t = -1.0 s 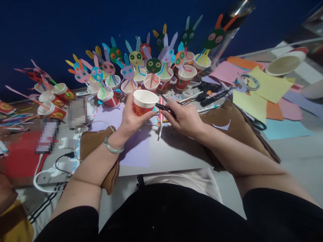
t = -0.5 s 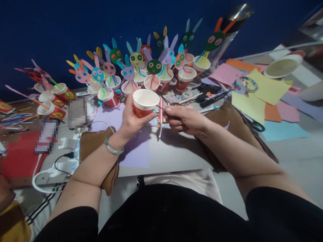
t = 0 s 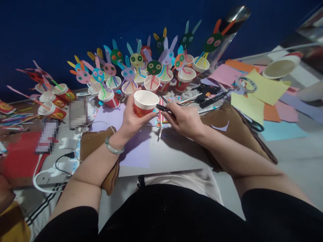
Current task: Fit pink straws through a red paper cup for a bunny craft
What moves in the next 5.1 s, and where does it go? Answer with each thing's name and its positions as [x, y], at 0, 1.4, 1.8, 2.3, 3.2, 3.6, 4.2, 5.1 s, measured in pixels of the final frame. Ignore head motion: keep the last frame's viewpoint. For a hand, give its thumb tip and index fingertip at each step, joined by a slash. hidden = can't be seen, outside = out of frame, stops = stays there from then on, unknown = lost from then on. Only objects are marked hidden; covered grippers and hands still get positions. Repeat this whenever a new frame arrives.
red paper cup: [145, 105] [140, 105] [150, 114] [158, 107] [162, 116] [159, 113] [158, 114] [155, 111]
small black snips: [164, 109] [168, 103] [182, 102] [175, 105] [176, 107] [172, 108] [170, 108] [166, 110]
left hand: [155, 117]/[140, 88] [145, 108]/[141, 90] [151, 109]/[159, 102] [160, 120]/[151, 93] [161, 119]/[156, 119] [159, 115]/[153, 110] [157, 111]/[154, 110] [159, 111]/[152, 109]
right hand: [162, 112]/[165, 112] [169, 106]/[174, 112] [167, 110]/[168, 100] [164, 109]/[169, 110] [163, 112]/[167, 103] [159, 117]/[170, 106] [159, 117]/[166, 109] [160, 112]/[164, 111]

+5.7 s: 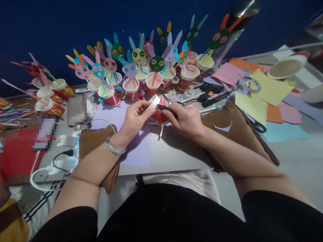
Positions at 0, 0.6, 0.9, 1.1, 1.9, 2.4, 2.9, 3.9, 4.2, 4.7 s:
red paper cup: [158, 110] [159, 111] [163, 116] [162, 117] [159, 118] [163, 117] [160, 116] [162, 118] stops
small black snips: [166, 109] [169, 108] [171, 111] [169, 116] [167, 119] [185, 101] [167, 108] [165, 109] stops
left hand: [160, 108]/[154, 107] [159, 107]/[154, 106] [163, 112]/[159, 112] [164, 115]/[161, 114] [166, 118]/[162, 117] [163, 113]/[159, 115] [160, 110]/[158, 110] [159, 112]/[158, 111] stops
right hand: [163, 111]/[166, 111] [166, 109]/[168, 113] [162, 115]/[167, 112] [166, 116]/[163, 114] [168, 118]/[163, 115] [169, 106]/[176, 112] [165, 113]/[167, 110] [166, 113]/[171, 118] [166, 113]/[171, 118] [167, 114]/[168, 116]

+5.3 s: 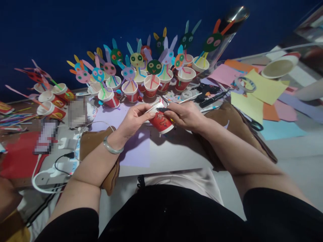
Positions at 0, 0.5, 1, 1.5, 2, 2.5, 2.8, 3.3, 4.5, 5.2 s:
red paper cup: [160, 118] [160, 118] [160, 118] [159, 117] [160, 117] [161, 116] [159, 116] [156, 109] stops
right hand: [165, 112]/[168, 116] [164, 114]/[166, 115] [166, 114]/[168, 117] [163, 115]/[165, 116] [163, 115]/[161, 115] [166, 108]/[170, 116] [164, 112]/[166, 114] [162, 115]/[165, 117] stops

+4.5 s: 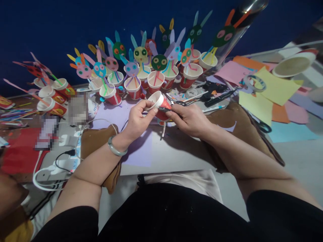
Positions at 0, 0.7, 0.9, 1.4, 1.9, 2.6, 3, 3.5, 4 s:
red paper cup: [160, 107] [161, 108] [161, 108] [162, 117] [160, 122] [156, 132] [155, 135] [153, 140] [151, 138]
small black snips: [165, 110] [165, 110] [166, 109] [168, 109] [168, 110] [167, 119] [167, 121] [168, 124] [165, 123]
left hand: [159, 108]/[155, 109] [160, 107]/[156, 110] [160, 105]/[155, 109] [162, 109]/[156, 112] [162, 111]/[154, 116] [162, 118]/[153, 120] [162, 119]/[153, 123] [162, 123]/[152, 125] [157, 122]/[152, 123]
right hand: [166, 112]/[169, 118] [167, 112]/[169, 117] [168, 112]/[169, 115] [168, 113]/[169, 111] [169, 114]/[171, 113] [169, 122]/[174, 123] [170, 125]/[173, 123] [171, 129]/[179, 129] [170, 126]/[180, 127]

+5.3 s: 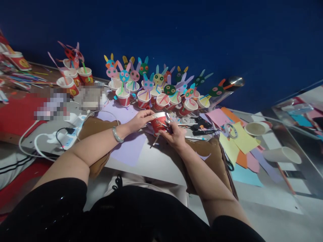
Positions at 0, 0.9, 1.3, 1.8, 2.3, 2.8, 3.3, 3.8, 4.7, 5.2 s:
red paper cup: [159, 122] [161, 129] [161, 131] [164, 127] [164, 125] [164, 125] [167, 123] [165, 126] [160, 126] [160, 125]
small black snips: [169, 126] [172, 124] [171, 125] [174, 125] [174, 124] [173, 125] [178, 124] [176, 125] [171, 124] [171, 125]
left hand: [158, 117]/[155, 119] [164, 125]/[159, 125] [162, 127]/[159, 128] [159, 128]/[160, 122] [102, 156]/[102, 153] [115, 125]/[116, 127] [159, 115]/[160, 113] [160, 122]/[159, 120] [161, 123]/[156, 123] [160, 119]/[157, 123]
right hand: [158, 130]/[166, 128] [160, 126]/[166, 124] [158, 129]/[167, 126] [160, 127]/[173, 125] [160, 125]/[171, 124] [159, 126]/[171, 124] [166, 122]/[177, 124] [163, 124]/[174, 125] [158, 127]/[165, 123] [159, 126]/[166, 125]

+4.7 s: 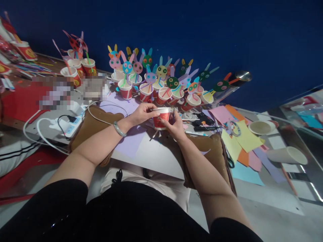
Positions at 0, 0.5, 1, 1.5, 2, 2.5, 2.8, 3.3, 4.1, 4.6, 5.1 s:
red paper cup: [161, 118] [161, 117] [160, 115] [161, 109] [161, 107] [157, 106] [158, 107] [158, 107] [160, 108] [161, 109] [162, 111]
small black snips: [173, 116] [172, 117] [177, 116] [165, 114] stops
right hand: [159, 119]/[166, 116] [160, 118]/[168, 118] [172, 113]/[172, 117] [163, 117]/[167, 118] stops

